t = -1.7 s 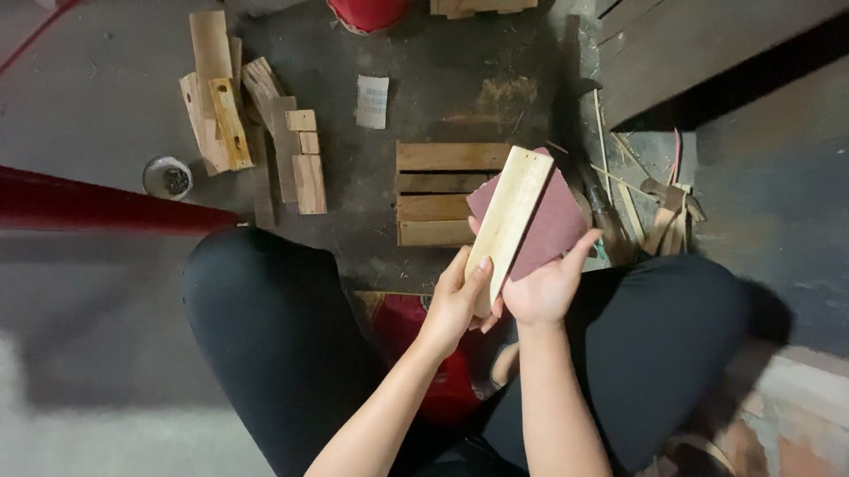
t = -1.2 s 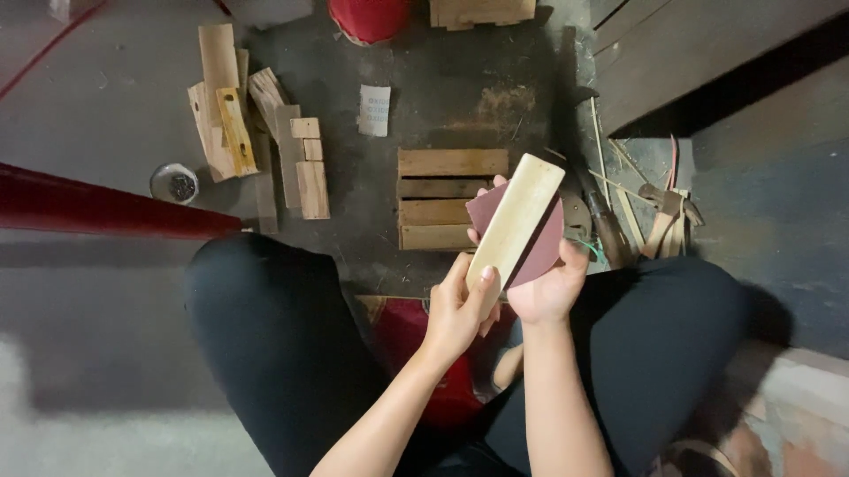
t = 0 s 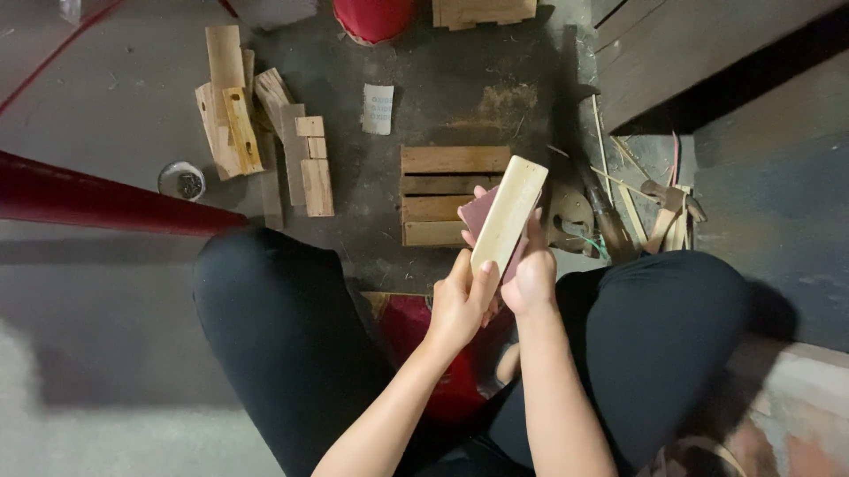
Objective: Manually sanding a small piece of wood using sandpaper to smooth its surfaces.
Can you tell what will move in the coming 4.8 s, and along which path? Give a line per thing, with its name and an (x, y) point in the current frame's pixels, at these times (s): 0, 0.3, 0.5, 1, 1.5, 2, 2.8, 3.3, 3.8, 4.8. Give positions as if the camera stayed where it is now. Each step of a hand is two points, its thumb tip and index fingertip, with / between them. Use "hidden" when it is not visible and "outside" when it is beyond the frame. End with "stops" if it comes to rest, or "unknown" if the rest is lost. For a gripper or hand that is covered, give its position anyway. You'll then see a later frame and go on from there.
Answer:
pale wooden slat: (507, 225) (490, 215) (493, 216) (509, 228) (515, 219) (474, 200) stops
maroon sandpaper sheet: (491, 223) (513, 227) (511, 225) (496, 221) (499, 215) (506, 179) (503, 190) (501, 197) stops
left hand: (491, 263)/(491, 278) (476, 254)/(487, 260) (479, 255)/(486, 265) (501, 272)/(489, 273) (503, 270)/(486, 248) (495, 281)/(468, 247) (228, 283)/(310, 195) (463, 442)/(462, 354) (190, 284)/(181, 201) (406, 258)/(389, 236)
right hand: (540, 209)/(503, 185) (561, 214)/(505, 183) (550, 203)/(500, 181) (510, 199)/(512, 209) (523, 202)/(527, 202) (488, 179)/(507, 180) (552, 195)/(446, 155) (589, 197)/(511, 162) (483, 182)/(418, 135) (529, 208)/(532, 209)

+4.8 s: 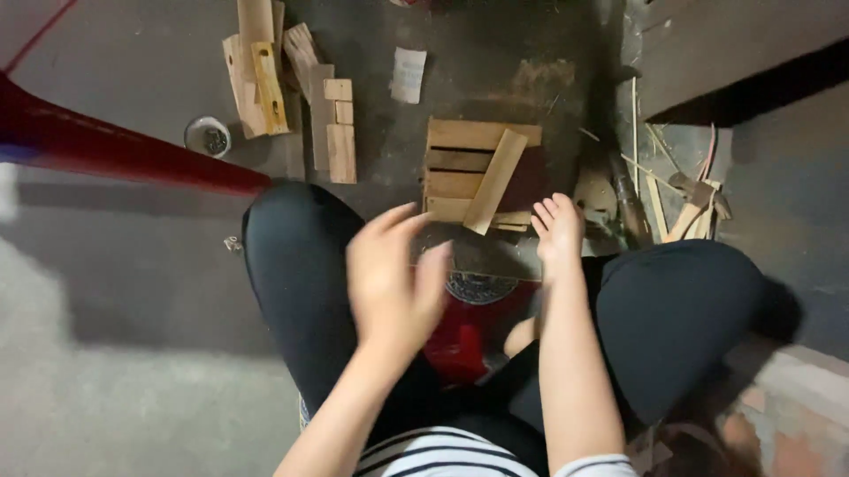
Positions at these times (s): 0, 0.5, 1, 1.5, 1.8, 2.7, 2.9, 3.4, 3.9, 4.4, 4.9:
pale wooden slat: (495, 182) (495, 182) (504, 168) (515, 200) (518, 208) (516, 209) (513, 210) (518, 213) (533, 213) (539, 211) (557, 226)
maroon sandpaper sheet: (525, 182) (525, 182) (551, 170) (554, 202) (552, 208) (535, 212) (535, 213) (546, 211) (555, 228) (522, 201) (556, 204)
left hand: (433, 243)/(419, 220) (495, 222)/(475, 203) (513, 220)/(497, 209) (512, 257)/(500, 239) (511, 266)/(498, 249) (486, 251)/(494, 216) (488, 253)/(493, 216) (495, 251)/(499, 209) (507, 258)/(510, 215) (511, 258)/(514, 217) (466, 441)/(500, 421)
right hand: (550, 196)/(552, 197) (530, 204)/(542, 217) (556, 170)/(565, 171) (567, 194)/(554, 177) (573, 206)/(539, 188) (557, 192)/(530, 174) (563, 195)/(531, 179) (574, 200)/(542, 185) (589, 204)/(551, 187) (558, 204)/(545, 212) (579, 213)/(577, 187)

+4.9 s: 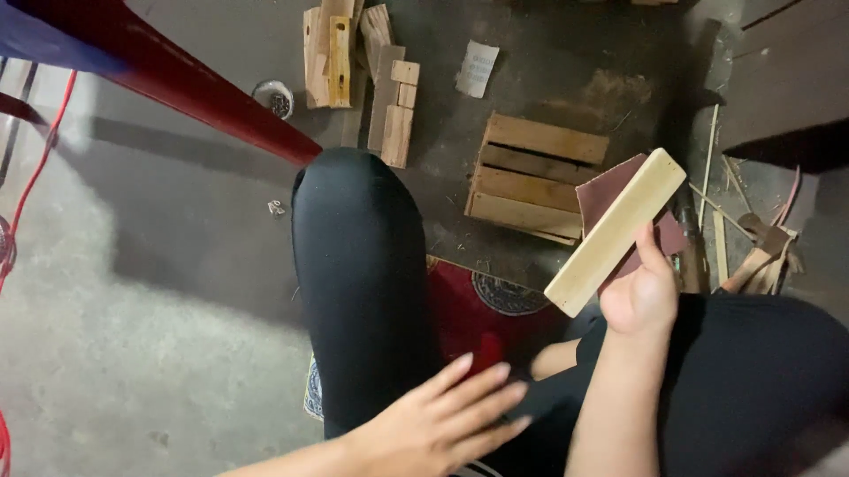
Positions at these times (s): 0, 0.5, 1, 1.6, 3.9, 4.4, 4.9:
pale wooden slat: (616, 232) (606, 235) (601, 238) (608, 237) hidden outside (817, 184)
maroon sandpaper sheet: (618, 209) (608, 211) (603, 215) (610, 216) hidden (834, 140) (799, 146)
left hand: (482, 439)/(523, 425) (352, 342)/(336, 359) (299, 270)/(316, 261) outside/(492, 451) (582, 169)/(615, 137) (406, 296)/(403, 282) (396, 419)/(430, 400)
right hand: (645, 221)/(646, 195) (638, 223)/(640, 201) (641, 214)/(622, 203) (638, 223)/(638, 199) unknown

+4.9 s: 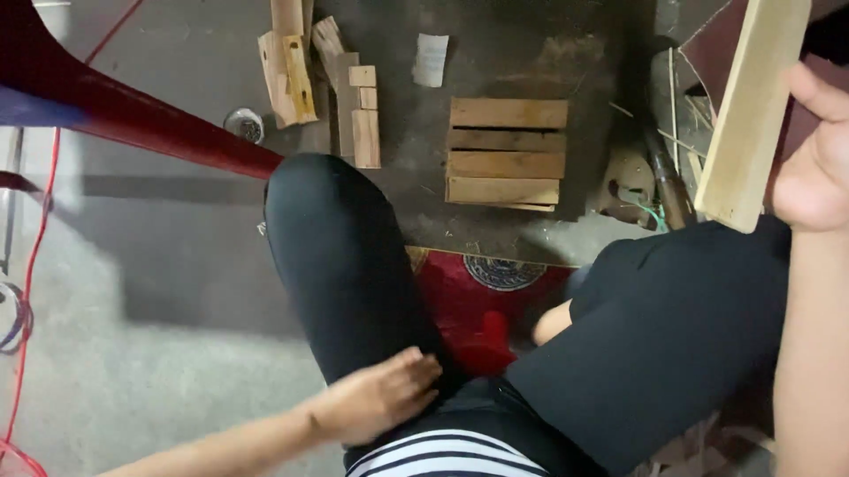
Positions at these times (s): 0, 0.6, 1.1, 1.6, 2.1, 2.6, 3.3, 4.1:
pale wooden slat: (753, 99) (763, 116) (739, 107) (763, 105) (792, 102) (688, 126) (547, 160) (550, 158)
maroon sandpaper sheet: (730, 66) (740, 74) (710, 73) (734, 64) (768, 35) (674, 83) (552, 145) (541, 150)
left hand: (404, 403)/(433, 379) (284, 307)/(292, 287) (378, 318)/(392, 264) (403, 281)/(392, 273) (606, 421)/(645, 418) (661, 249)/(652, 232) (556, 205)/(539, 213) (527, 209)/(529, 171)
right hand: (787, 65)/(743, 64) (786, 92)/(767, 78) (765, 72)/(730, 56) (788, 63)/(782, 53) (827, 63)/(799, 53) unknown

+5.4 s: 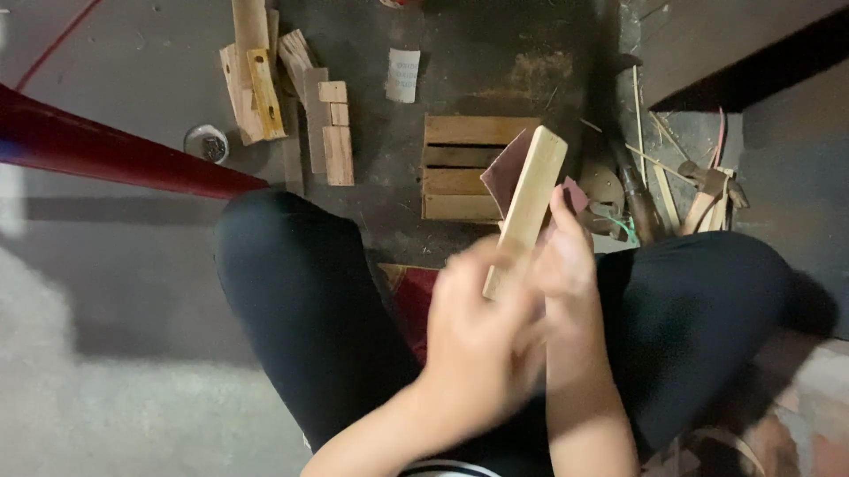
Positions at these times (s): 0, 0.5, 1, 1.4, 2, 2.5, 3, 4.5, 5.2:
pale wooden slat: (525, 209) (523, 212) (523, 214) (529, 212) (513, 207) (526, 191) (523, 191) (493, 190) (501, 199)
maroon sandpaper sheet: (517, 179) (517, 178) (516, 179) (520, 182) (534, 176) (530, 192) (520, 195) (513, 192) (521, 191)
right hand: (557, 190)/(525, 196) (563, 178)/(532, 182) (558, 182)/(528, 187) (568, 182)/(545, 182) (551, 171)/(541, 195) (575, 179)/(537, 170) (550, 177)/(517, 172) (526, 168)/(517, 181) (529, 174)/(515, 185)

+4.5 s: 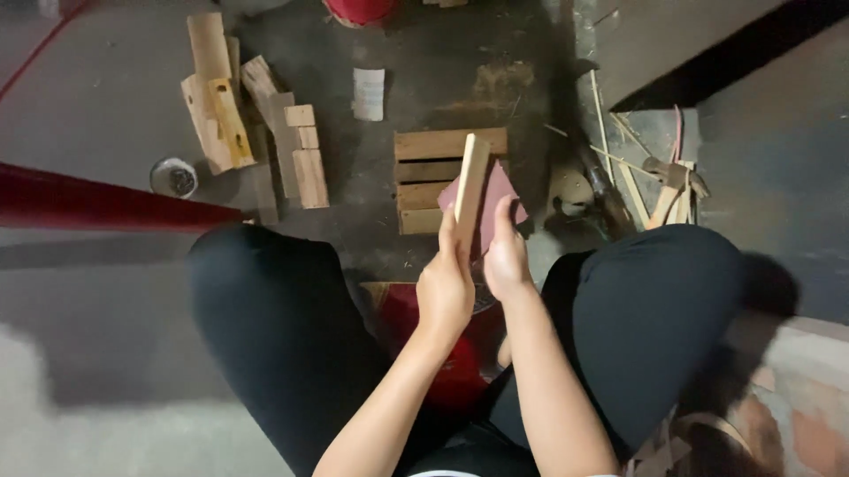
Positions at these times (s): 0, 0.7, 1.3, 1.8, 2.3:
pale wooden slat: (468, 203) (477, 211) (428, 187) (433, 174) (425, 201)
maroon sandpaper sheet: (488, 203) (496, 201) (464, 182) (463, 201) (463, 201)
left hand: (462, 252)/(448, 205) (472, 249)/(463, 211) (437, 207)/(413, 203) (437, 204)/(421, 185) (432, 219)/(406, 223)
right hand: (497, 181)/(491, 192) (500, 186)/(489, 195) (471, 192)/(510, 183) (483, 219)/(512, 184) (778, 402)/(691, 327)

